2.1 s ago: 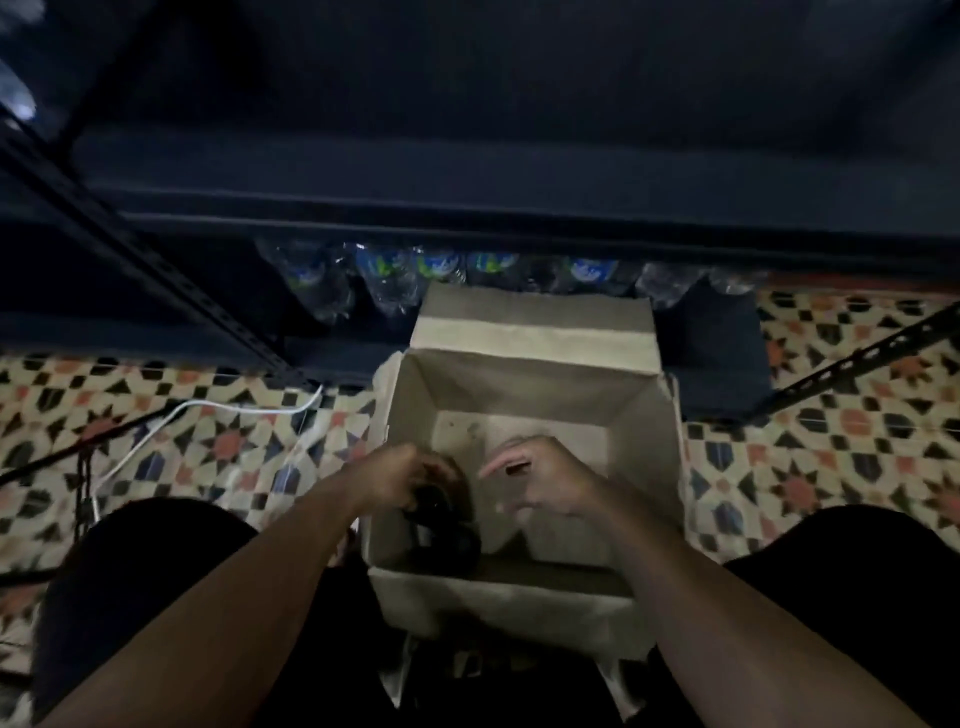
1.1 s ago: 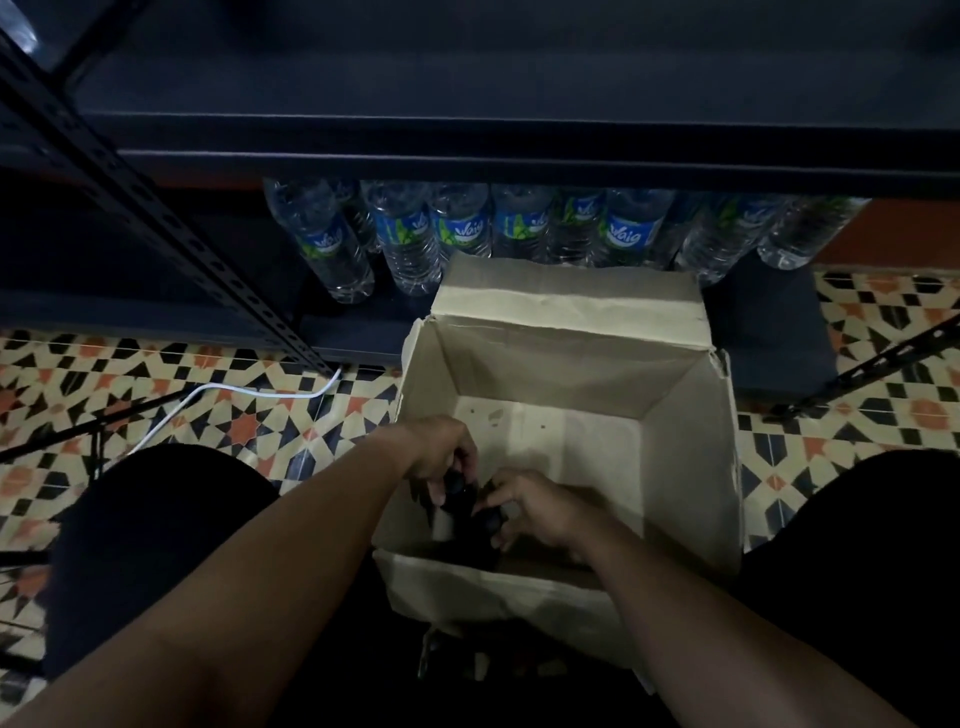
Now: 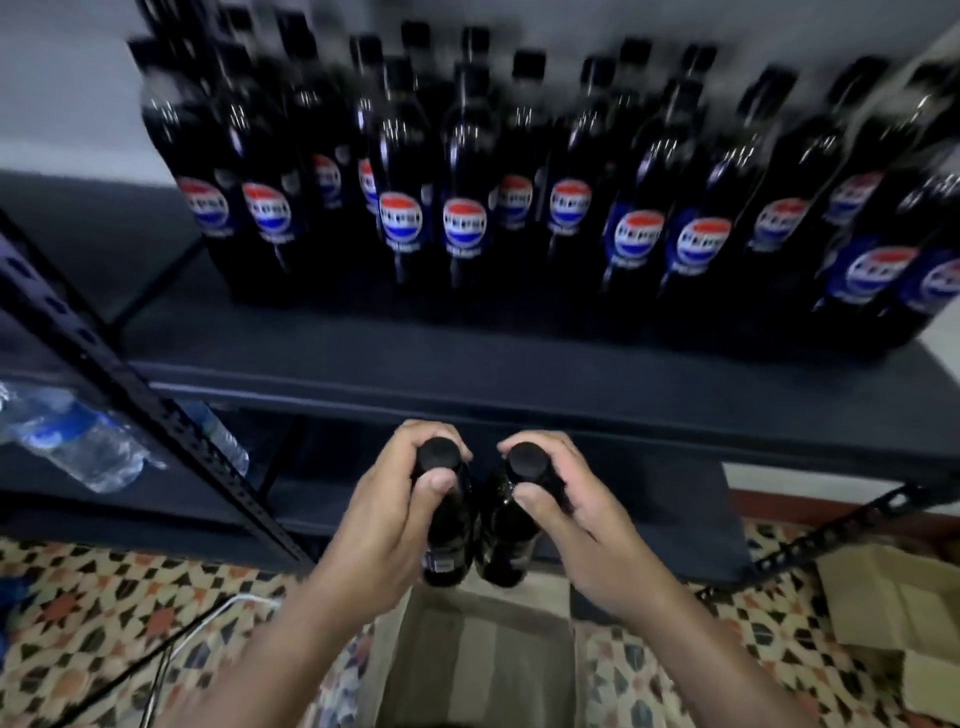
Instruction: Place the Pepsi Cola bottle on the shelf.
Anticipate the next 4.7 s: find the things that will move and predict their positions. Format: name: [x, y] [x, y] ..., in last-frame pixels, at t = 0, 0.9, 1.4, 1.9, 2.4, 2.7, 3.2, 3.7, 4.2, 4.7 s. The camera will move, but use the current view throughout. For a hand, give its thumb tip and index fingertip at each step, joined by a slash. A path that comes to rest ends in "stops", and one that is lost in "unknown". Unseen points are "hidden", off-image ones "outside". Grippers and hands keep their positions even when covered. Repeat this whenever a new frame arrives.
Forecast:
Pepsi bottle: [446, 518] [536, 267] [534, 247] [529, 245] [528, 258] stops
Pepsi bottle: [513, 518] [620, 273] [606, 248] [610, 253] [609, 265] [608, 262] stops
left hand: [446, 458]/[462, 447] [552, 110]/[561, 142] [546, 113]/[552, 132] [553, 273]/[507, 209] [529, 296]/[510, 261] [535, 313]/[501, 277] [545, 315]/[497, 268] [544, 320]/[502, 266] [548, 319]/[503, 270] [527, 319]/[507, 264]
right hand: [517, 480]/[500, 453] [678, 141]/[623, 149] [668, 107]/[610, 176] [573, 287]/[616, 228] [580, 321]/[621, 272] [575, 323]/[629, 286] [557, 335]/[621, 278] [550, 340]/[625, 270] [550, 341]/[621, 278] [559, 338]/[611, 278]

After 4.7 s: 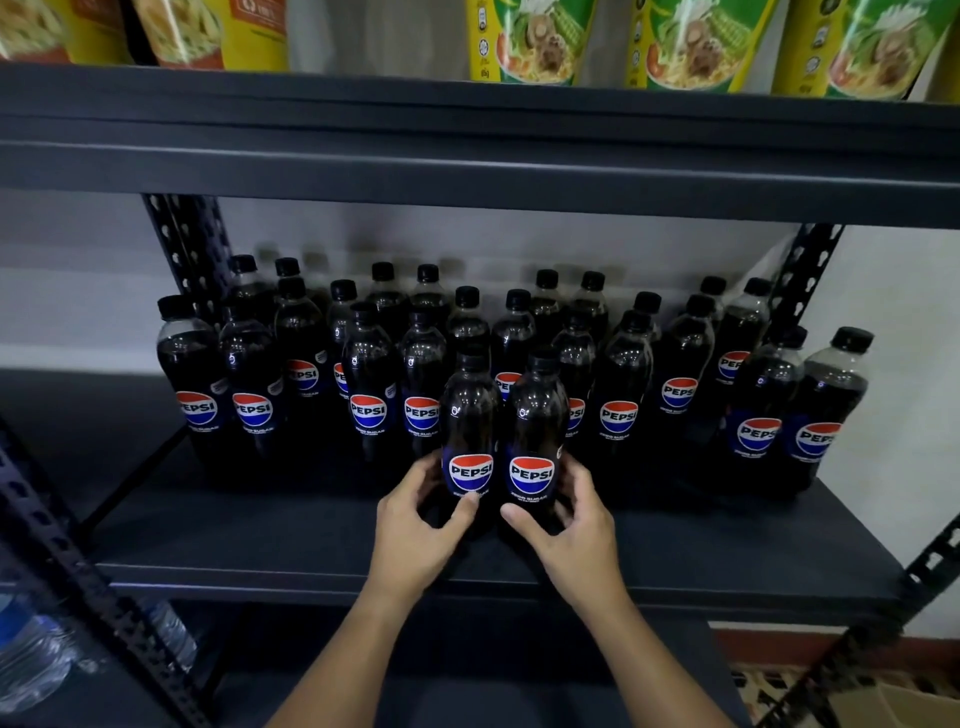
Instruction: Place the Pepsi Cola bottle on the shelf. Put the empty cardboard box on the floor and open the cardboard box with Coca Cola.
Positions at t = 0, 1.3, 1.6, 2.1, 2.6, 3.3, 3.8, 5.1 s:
left hand: [478, 497]/[457, 450] [484, 503]/[452, 453] [486, 504]/[452, 454] [485, 509]/[449, 459] [455, 566]/[425, 522] outside outside outside
right hand: [507, 512]/[547, 455] [506, 514]/[545, 461] [506, 515]/[547, 461] [508, 518]/[549, 463] [534, 569]/[577, 511] outside outside outside

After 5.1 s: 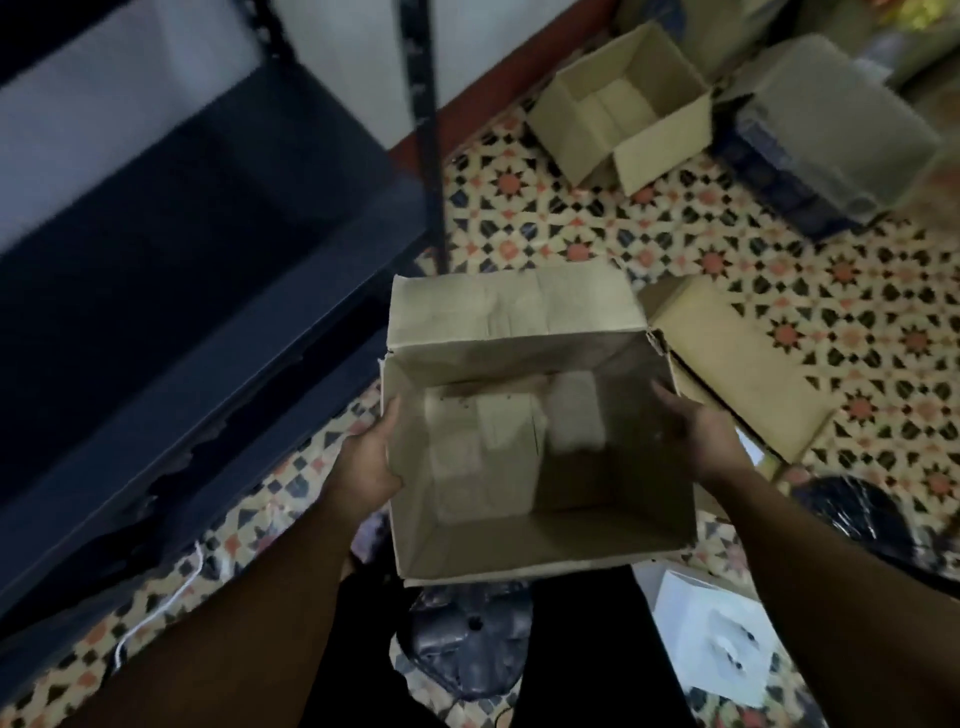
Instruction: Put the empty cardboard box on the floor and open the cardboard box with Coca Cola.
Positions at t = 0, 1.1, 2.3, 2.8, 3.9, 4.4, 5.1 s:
empty open cardboard box: [533, 443] [641, 16] [521, 129] [510, 136] [513, 162] stops
cardboard box of Coca-Cola cans: [735, 383] [735, 383] [735, 383] [735, 383] [735, 383] [717, 396] [742, 391]
left hand: [401, 477]/[393, 392] [507, 173]/[472, 113] [478, 178]/[439, 135] [474, 164]/[437, 133] [677, 294]/[676, 270] [684, 369]/[700, 337] [729, 303]/[728, 296]
right hand: [666, 443]/[657, 381] [716, 67]/[693, 38] [587, 76]/[567, 55] [572, 64]/[553, 40] [747, 346]/[761, 336] [766, 444]/[793, 430] [845, 417]/[844, 418]

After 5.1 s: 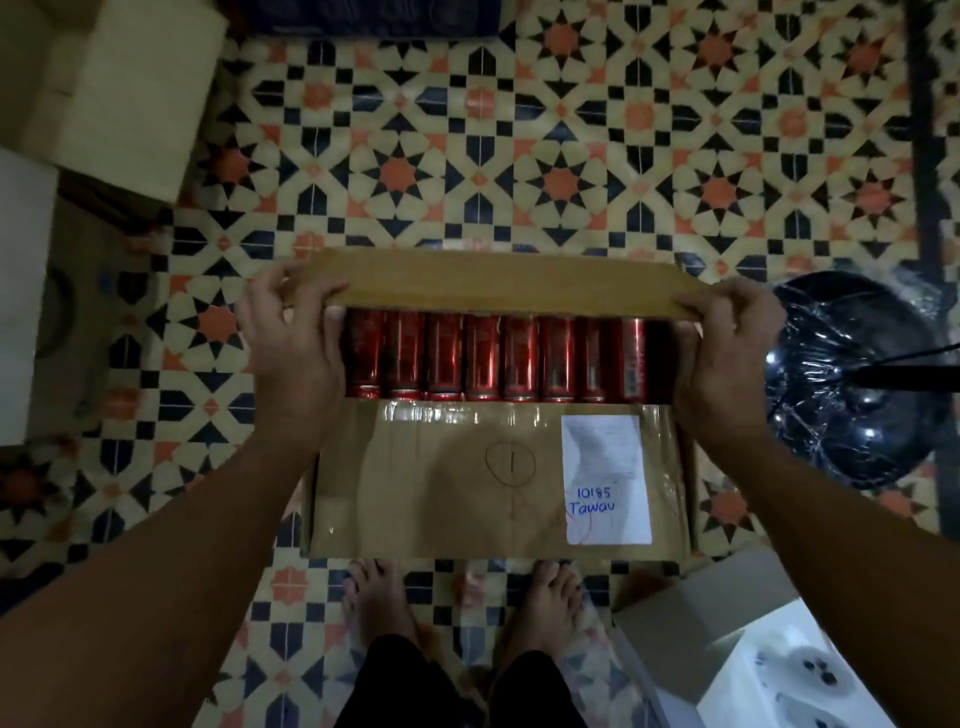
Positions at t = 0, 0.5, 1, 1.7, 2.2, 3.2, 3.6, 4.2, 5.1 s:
cardboard box of Coca-Cola cans: [502, 405] [501, 400] [500, 406] [498, 421] [492, 449] [492, 409] [492, 407] [475, 435] [271, 650]
left hand: [331, 299]/[332, 279] [346, 222]/[325, 154] [379, 316]/[367, 283] [373, 422]/[375, 422] [362, 615]/[388, 597] [344, 418]/[319, 349] [332, 439]/[321, 344] [294, 472]/[276, 379] outside
right hand: [685, 313]/[687, 304] [647, 232]/[683, 165] [608, 349]/[622, 312] [639, 419]/[641, 427] [661, 650]/[643, 627] [652, 433]/[671, 377] [675, 438]/[666, 374] [646, 433]/[638, 374] [325, 545]/[319, 511]

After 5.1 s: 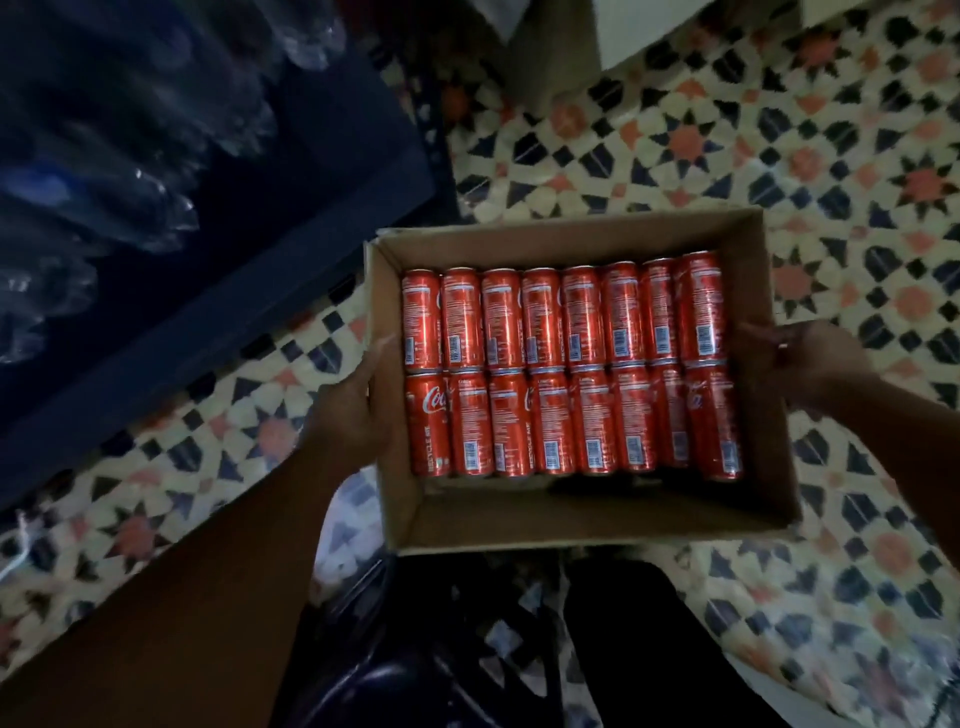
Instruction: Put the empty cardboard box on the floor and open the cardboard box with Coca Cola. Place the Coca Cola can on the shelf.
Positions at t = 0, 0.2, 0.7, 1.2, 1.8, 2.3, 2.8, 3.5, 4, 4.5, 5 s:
cardboard box of Coca-Cola cans: [578, 383] [517, 393] [374, 430] [303, 465] [304, 456] [304, 456] [304, 456] [304, 456] [304, 456] [304, 456] hidden
red Coca-Cola can: [501, 318] [501, 318] [501, 318] [501, 318] [501, 318] [255, 434] [250, 435] [32, 429] outside hidden outside
red Coca-Cola can: [542, 317] [542, 317] [542, 317] [542, 317] [542, 317] [305, 405] [292, 407] [142, 370] outside outside outside
left hand: [395, 386]/[381, 330] [330, 457]/[306, 374] [204, 564]/[146, 480] [139, 615]/[79, 555] [165, 492]/[118, 447] [230, 447]/[168, 394] [236, 444]/[177, 397] outside unknown
right hand: [751, 363]/[752, 337] [674, 355]/[670, 321] [506, 351]/[508, 335] [413, 381]/[388, 338] [219, 435]/[220, 388] [245, 444]/[217, 364] [244, 446]/[200, 388] [58, 508]/outside unknown

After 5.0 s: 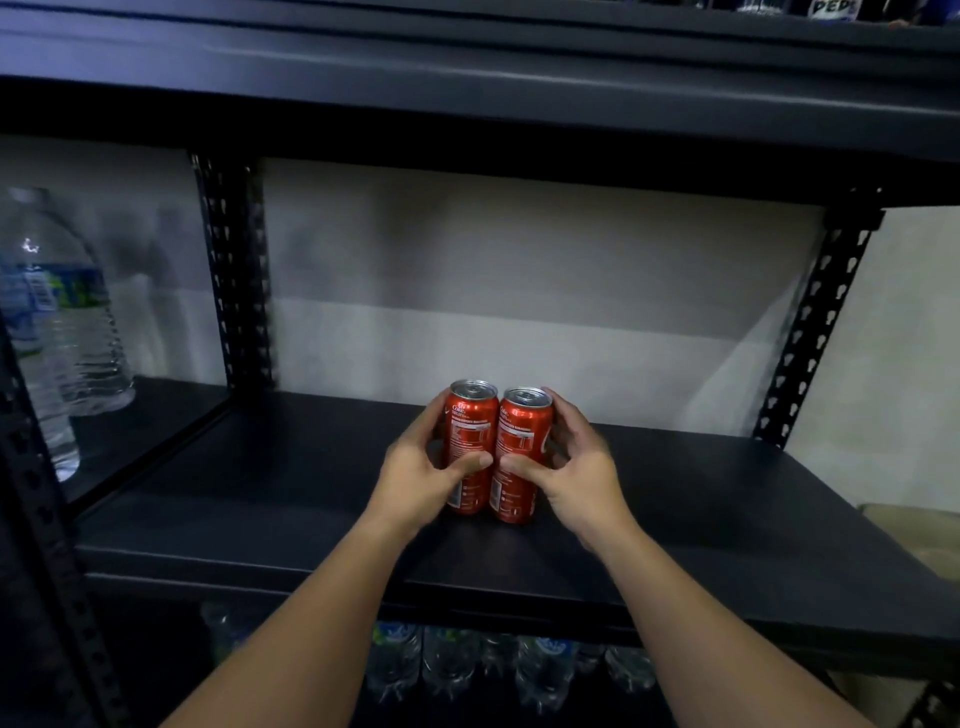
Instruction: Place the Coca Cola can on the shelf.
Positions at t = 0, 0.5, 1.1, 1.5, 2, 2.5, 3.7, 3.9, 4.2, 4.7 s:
red Coca-Cola can: [470, 446] [471, 445] [473, 444] [471, 446] [466, 450] [463, 447] [284, 361] [283, 357] stops
red Coca-Cola can: [521, 455] [521, 453] [525, 453] [522, 454] [520, 458] [515, 454] [320, 364] [317, 359] stops
left hand: [492, 457]/[466, 387] [488, 479]/[451, 436] [482, 471]/[454, 436] [490, 475]/[453, 433] [488, 491]/[451, 433] [480, 491]/[447, 433] [297, 390]/[277, 367] [298, 383]/[276, 363] [295, 381]/[273, 362] [293, 380]/[267, 358]
right hand: [504, 464]/[538, 392] [493, 499]/[551, 434] [505, 491]/[551, 439] [496, 495]/[553, 433] [494, 502]/[544, 435] [489, 497]/[528, 447] [310, 399]/[334, 376] [308, 394]/[334, 372] stops

